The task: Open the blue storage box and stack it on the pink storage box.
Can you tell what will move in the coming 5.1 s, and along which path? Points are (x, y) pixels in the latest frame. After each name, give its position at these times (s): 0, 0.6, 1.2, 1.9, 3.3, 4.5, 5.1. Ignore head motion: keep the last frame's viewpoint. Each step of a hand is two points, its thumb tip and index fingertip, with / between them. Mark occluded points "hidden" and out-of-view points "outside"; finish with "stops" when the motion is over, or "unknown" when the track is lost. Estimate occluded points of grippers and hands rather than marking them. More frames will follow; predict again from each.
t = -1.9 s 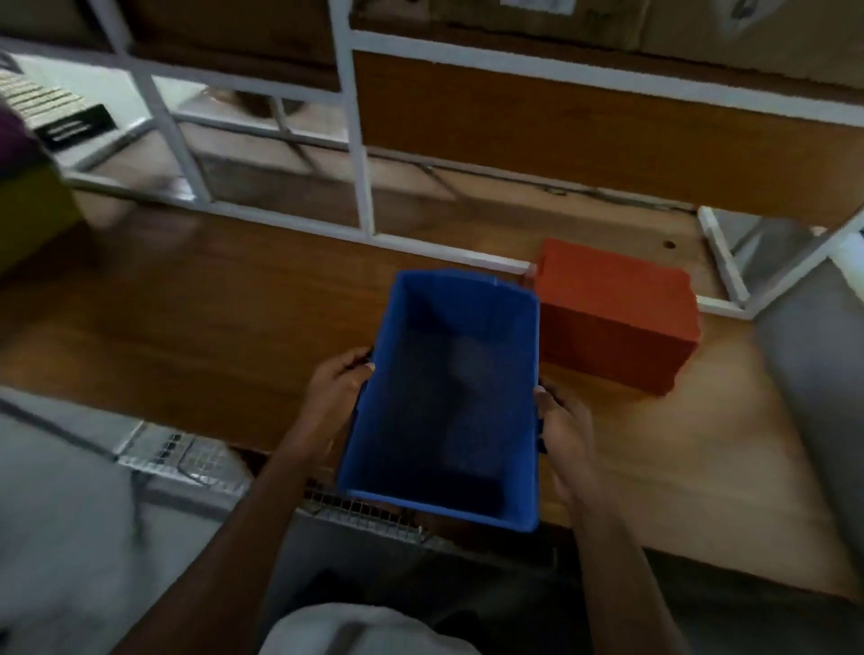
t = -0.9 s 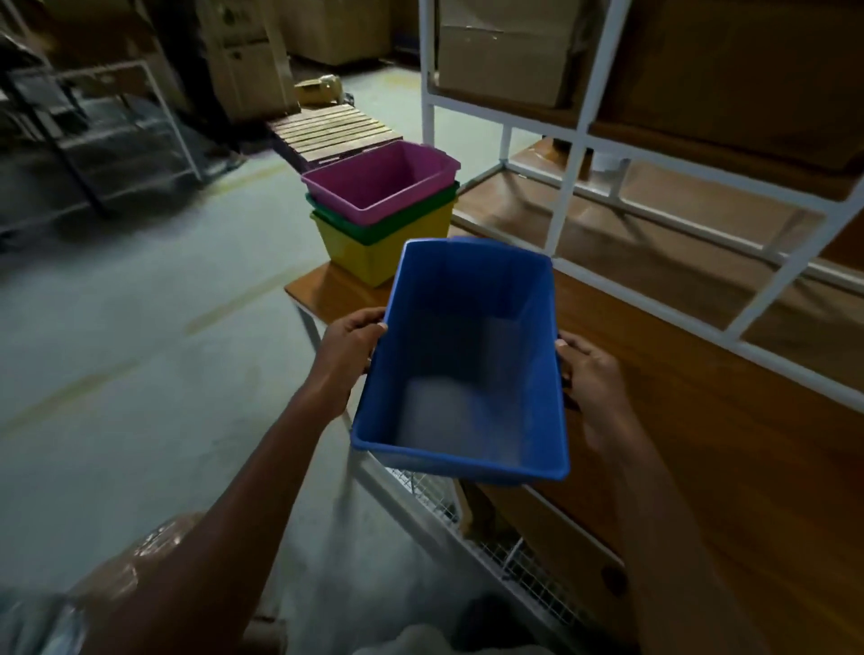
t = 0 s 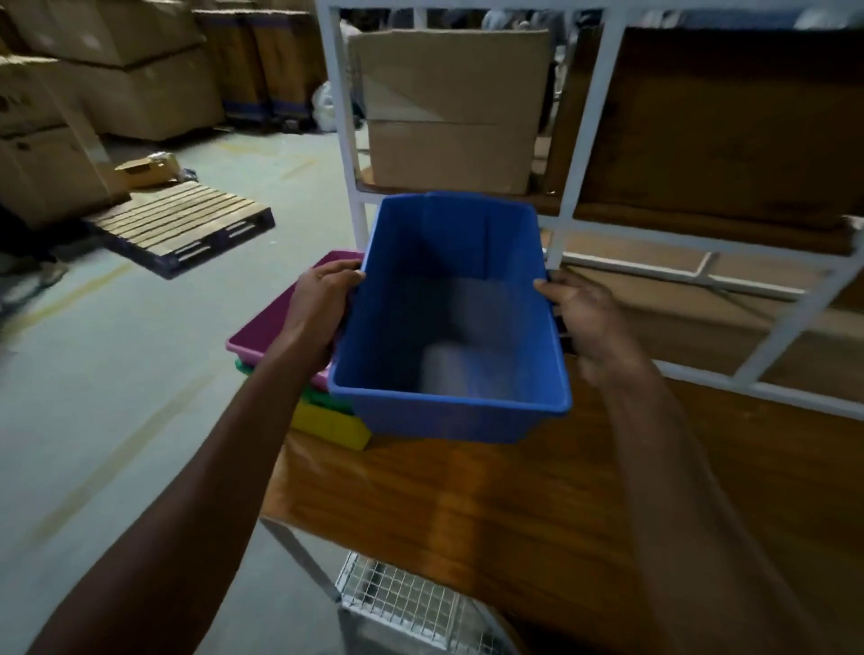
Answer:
blue plastic storage box: (452, 316) (382, 276) (368, 311) (394, 251) (324, 271) (325, 298) (323, 300)
left hand: (357, 278)/(374, 266) (329, 198)/(332, 182) (425, 197)/(453, 195) (344, 179)/(348, 196) (260, 235)/(287, 233) (270, 267)/(293, 273) (259, 239)/(275, 239)
right hand: (538, 281)/(523, 278) (462, 253)/(458, 250) (432, 224)/(428, 210) (487, 226)/(498, 227) (383, 243)/(383, 252) (378, 286)/(373, 293) (392, 296)/(397, 295)

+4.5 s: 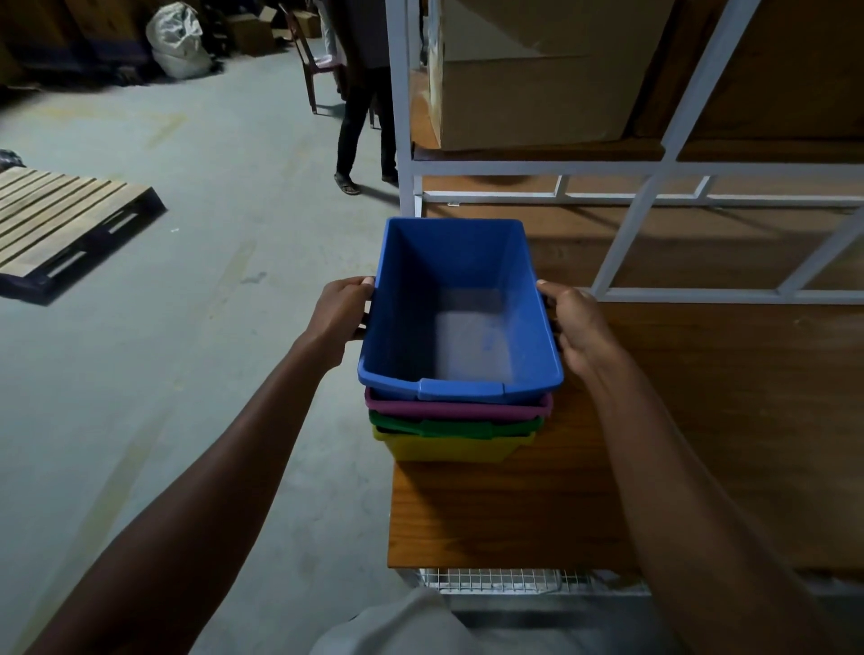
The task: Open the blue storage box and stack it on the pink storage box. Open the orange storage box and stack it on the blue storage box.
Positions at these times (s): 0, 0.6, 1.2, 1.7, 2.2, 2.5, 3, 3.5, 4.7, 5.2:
left hand: (365, 286)/(390, 286) (369, 254)/(374, 249) (810, 424)/(823, 435) outside outside outside outside outside outside outside
right hand: (535, 284)/(520, 293) (568, 295)/(557, 290) outside outside outside outside outside outside outside outside

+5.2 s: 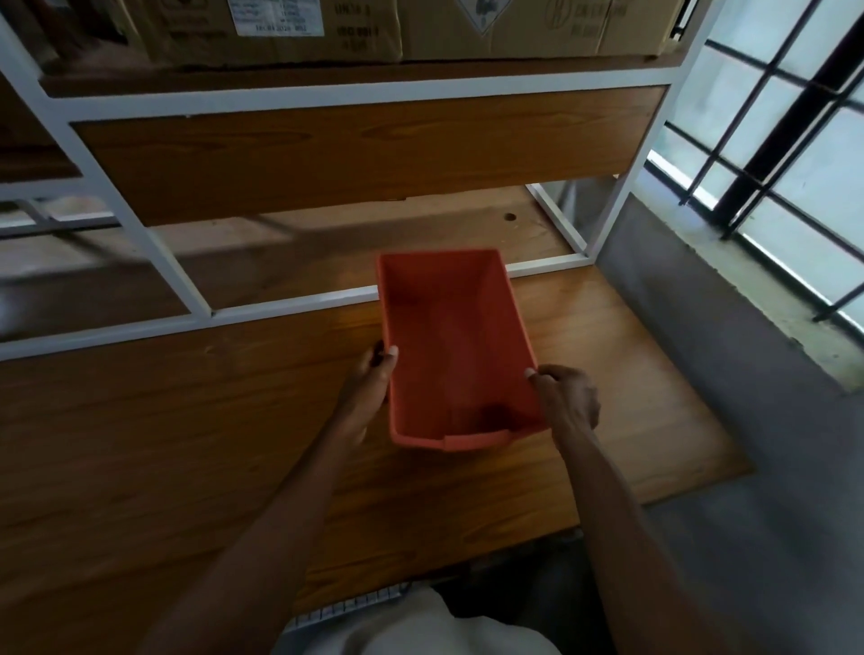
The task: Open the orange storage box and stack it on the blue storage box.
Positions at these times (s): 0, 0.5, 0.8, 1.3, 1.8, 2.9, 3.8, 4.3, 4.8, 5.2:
orange plastic storage box: (456, 350) (456, 371) (456, 370) (427, 381) (224, 493) outside outside outside outside outside
left hand: (393, 344)/(393, 339) (382, 358)/(375, 347) (384, 356)/(387, 348) (348, 377)/(340, 365) (102, 591)/(91, 545) outside outside unknown
right hand: (530, 370)/(533, 373) (530, 352)/(517, 375) (521, 353)/(504, 361) (496, 347)/(476, 359) (271, 403)/(259, 427) outside outside outside outside unknown

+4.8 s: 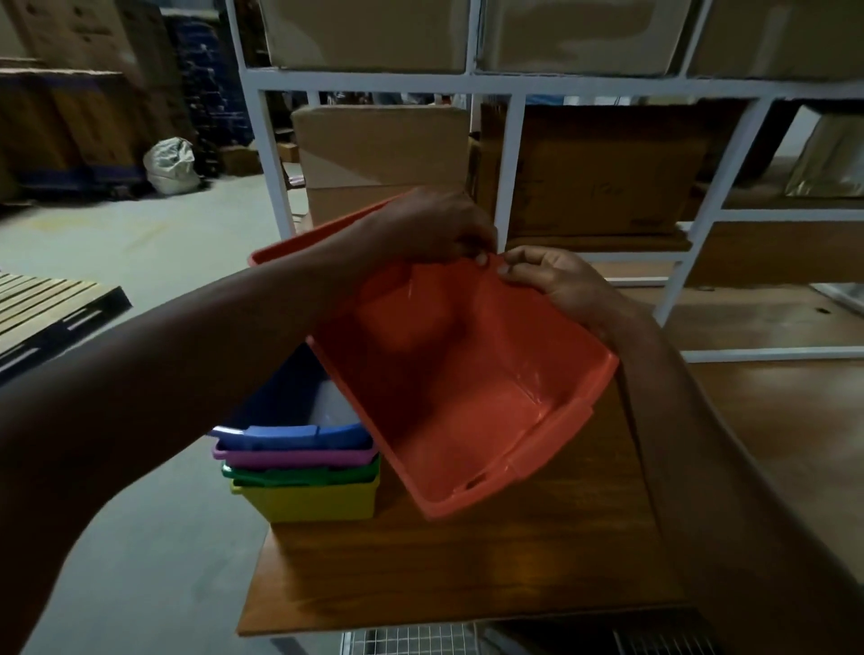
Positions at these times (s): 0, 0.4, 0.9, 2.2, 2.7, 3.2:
orange plastic storage box: (452, 362) (426, 298) (390, 300) (307, 322) (305, 342) (307, 350)
left hand: (473, 247)/(485, 238) (389, 206)/(399, 204) (328, 236)/(329, 247) (218, 288)/(245, 290) (224, 324)/(246, 324) (227, 326)/(250, 333)
right hand: (501, 274)/(491, 272) (522, 220)/(523, 194) (485, 275)/(480, 270) (377, 280)/(358, 289) (369, 308)/(354, 321) (371, 325)/(356, 336)

